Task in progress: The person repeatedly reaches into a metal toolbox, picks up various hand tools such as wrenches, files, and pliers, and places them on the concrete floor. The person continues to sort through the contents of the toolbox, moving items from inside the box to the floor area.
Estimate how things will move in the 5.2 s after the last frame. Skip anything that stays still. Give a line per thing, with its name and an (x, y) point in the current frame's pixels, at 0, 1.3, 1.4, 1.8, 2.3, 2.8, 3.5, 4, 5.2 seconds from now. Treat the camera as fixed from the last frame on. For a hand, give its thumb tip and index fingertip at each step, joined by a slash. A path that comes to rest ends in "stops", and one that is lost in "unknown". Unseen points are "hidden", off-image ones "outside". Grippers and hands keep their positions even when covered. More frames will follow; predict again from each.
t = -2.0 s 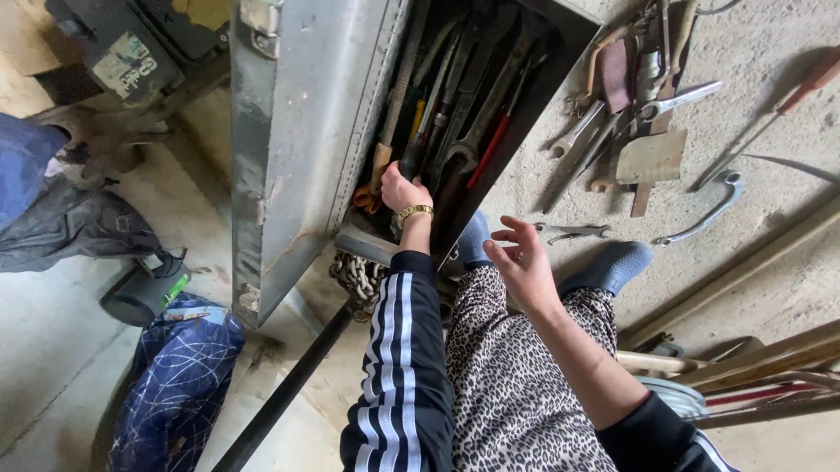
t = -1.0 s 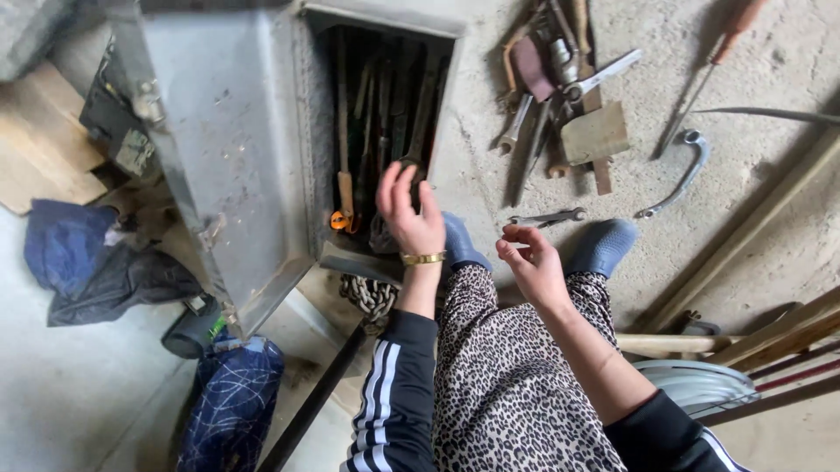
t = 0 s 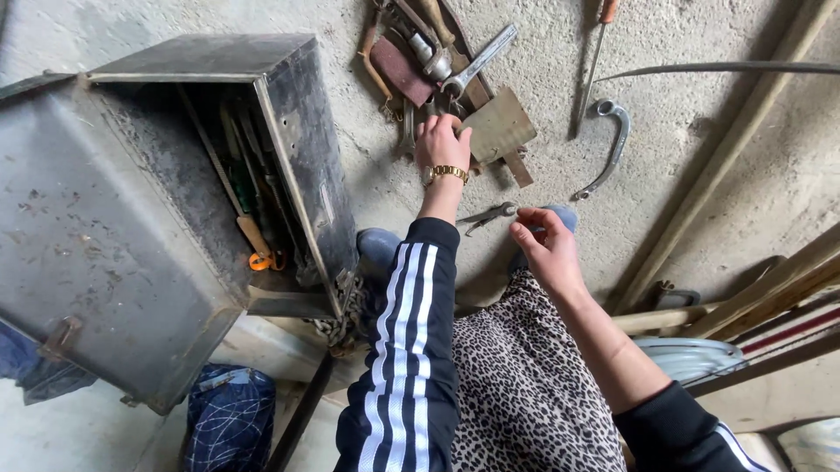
sandpaper piece with beige backing: (496, 127) (363, 300) (339, 309) (285, 273) (328, 258) (335, 258) (324, 270) (317, 278) (296, 268)
left hand: (469, 131)/(458, 125) (357, 300)/(359, 290) (333, 314)/(335, 306) (282, 293)/(284, 300) (314, 262)/(319, 252) (322, 248)/(317, 236) (355, 263)/(352, 249) (341, 265)/(341, 261) (294, 259)/(289, 246)
right hand: (513, 226)/(520, 212) (376, 303)/(372, 294) (351, 314)/(346, 296) (303, 333)/(295, 307) (314, 331)/(308, 309) (319, 330)/(308, 310) (328, 326)/(319, 303) (332, 327)/(323, 306) (360, 329)/(357, 307)

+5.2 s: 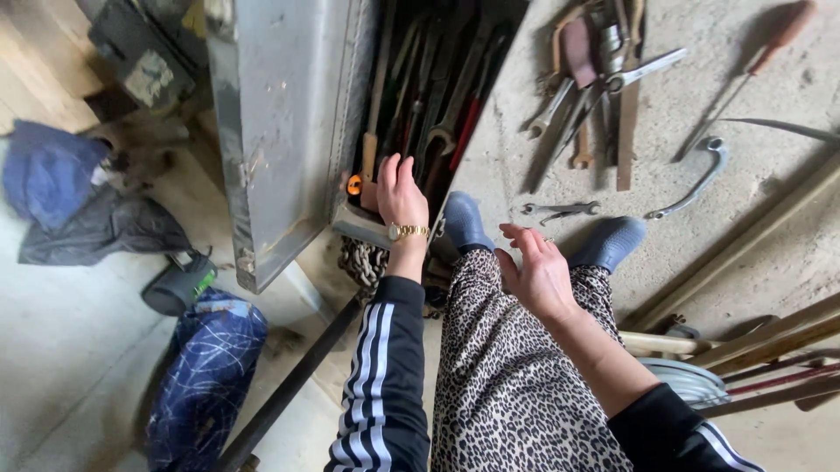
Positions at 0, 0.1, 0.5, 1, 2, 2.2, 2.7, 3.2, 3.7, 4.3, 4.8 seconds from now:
long rusty flat file with wooden handle: (629, 105) (629, 105) (629, 105) (629, 105) (622, 90) (642, 85) (654, 82) (712, 105) (726, 298) (753, 331) (730, 303)
left hand: (409, 174)/(409, 159) (421, 170)/(423, 156) (520, 160)/(525, 146) (614, 169)/(588, 161) (618, 173)/(599, 174) (635, 175)/(609, 173) (624, 182)/(591, 176) (659, 194)/(616, 199) (652, 321)/(584, 293) (714, 318)/(595, 290) (582, 354)/(567, 302)
right hand: (498, 252)/(505, 228) (511, 252)/(518, 228) (572, 246)/(585, 223) (651, 235)/(671, 214) (680, 232)/(702, 210) (680, 232)/(704, 210) (674, 261)/(699, 233) (719, 300)/(756, 265) (682, 355)/(688, 322) (716, 337)/(713, 323) (794, 260)/(776, 285)

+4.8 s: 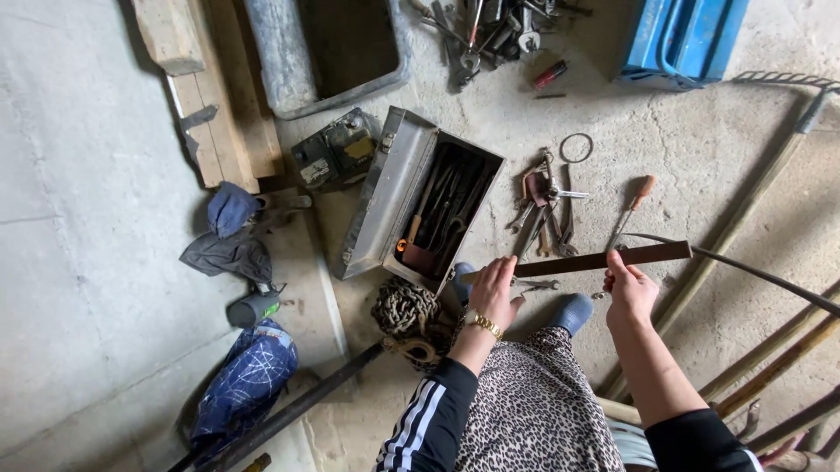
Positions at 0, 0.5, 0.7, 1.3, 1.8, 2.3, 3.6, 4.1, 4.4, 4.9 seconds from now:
long rusty flat file with wooden handle: (584, 262) (548, 271) (533, 265) (445, 247) (449, 234) (455, 232) (463, 222) stops
left hand: (523, 297)/(512, 254) (472, 302)/(467, 278) (460, 298)/(457, 284) (414, 295)/(404, 289) (429, 278)/(420, 275) (443, 264)/(436, 260) (445, 231)/(441, 222) (519, 263)/(511, 255) (526, 267)/(516, 258) (524, 264)/(516, 260)
right hand: (613, 254)/(611, 268) (574, 258)/(575, 275) (557, 249)/(558, 263) (493, 242)/(490, 251) (486, 245)/(487, 249) (495, 255)/(496, 259) (507, 264)/(507, 266) (563, 285)/(562, 286) (573, 290)/(574, 291) (572, 290)/(573, 290)

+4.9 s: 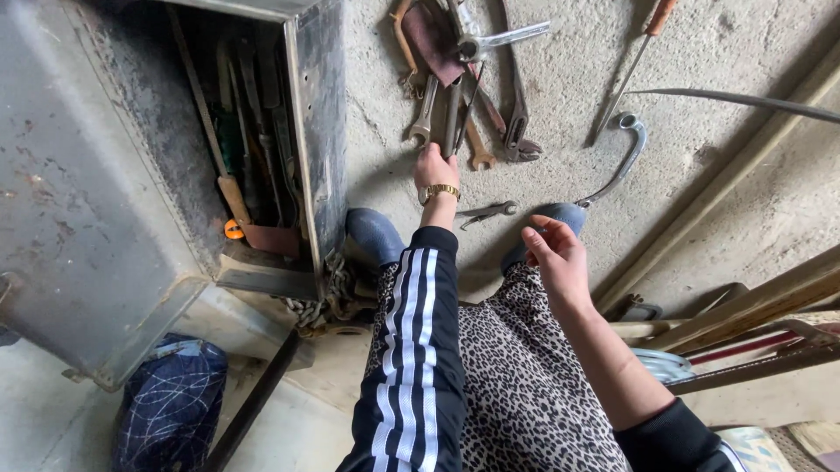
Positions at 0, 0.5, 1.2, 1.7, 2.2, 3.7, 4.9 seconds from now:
dark metal tube: (449, 118) (463, 170) (395, 273) (335, 270) (322, 254) (288, 143) (278, 143)
left hand: (453, 156)/(439, 152) (465, 208)/(457, 205) (411, 298)/(405, 289) (362, 303)/(353, 293) (336, 291)/(321, 273) (303, 185)/(291, 179) (294, 198)/(275, 190)
right hand: (529, 231)/(531, 219) (507, 240)/(510, 229) (389, 285)/(408, 252) (341, 270)/(363, 262) (329, 243)/(357, 251) (346, 248)/(378, 223) (374, 248)/(395, 227)

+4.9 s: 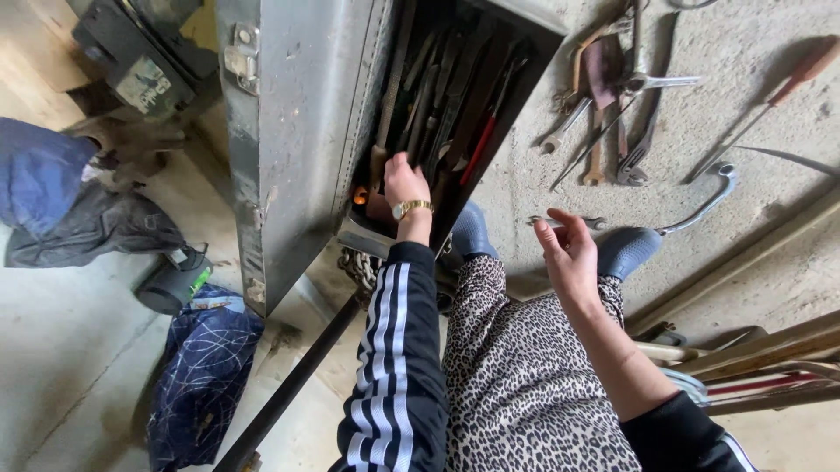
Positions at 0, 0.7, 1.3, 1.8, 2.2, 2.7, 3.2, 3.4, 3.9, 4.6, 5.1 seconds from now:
shiny silver wrench: (664, 83) (664, 83) (664, 83) (682, 60) (670, 63) (666, 150) (654, 313) (650, 338) (563, 300) (431, 131) hidden
left hand: (418, 167)/(404, 155) (516, 188)/(506, 180) (602, 152)/(595, 138) (635, 79)/(640, 50) (629, 57)/(624, 57) (627, 143)/(620, 142) (630, 280)/(620, 277) (632, 308)/(637, 297) (569, 303)/(559, 284) (437, 131)/(429, 129) (444, 74)/(447, 76)
right hand: (537, 225)/(548, 212) (607, 242)/(614, 229) (666, 237)/(668, 227) (685, 220)/(686, 210) (682, 222)/(684, 212) (681, 231)/(693, 216) (640, 313)/(654, 294) (629, 327)/(634, 315) (566, 320)/(569, 305) (478, 224)/(487, 210) (492, 177)/(497, 170)

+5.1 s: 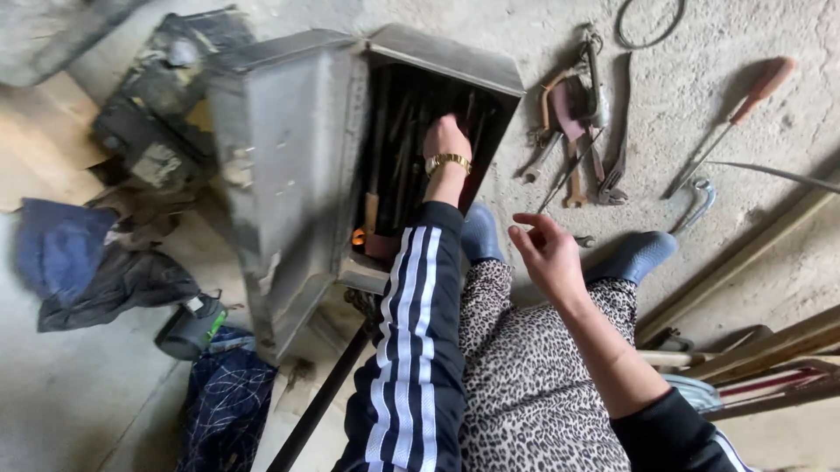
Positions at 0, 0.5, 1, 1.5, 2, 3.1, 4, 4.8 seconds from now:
metal rod tool with attached ring: (593, 76) (593, 76) (593, 76) (593, 76) (593, 76) (591, 84) (588, 111) (588, 290)
left hand: (454, 126)/(456, 126) (461, 119)/(460, 125) (457, 123)/(450, 110) (497, 167)/(491, 154) (566, 161)/(553, 150) (591, 118)/(569, 106) (584, 141)/(572, 143) (580, 301)/(572, 292)
right hand: (512, 230)/(515, 221) (517, 232)/(523, 221) (524, 249)/(526, 239) (572, 274)/(570, 260) (645, 270)/(645, 256) (616, 246)/(617, 236) (619, 255)/(619, 244) (600, 311)/(603, 286)

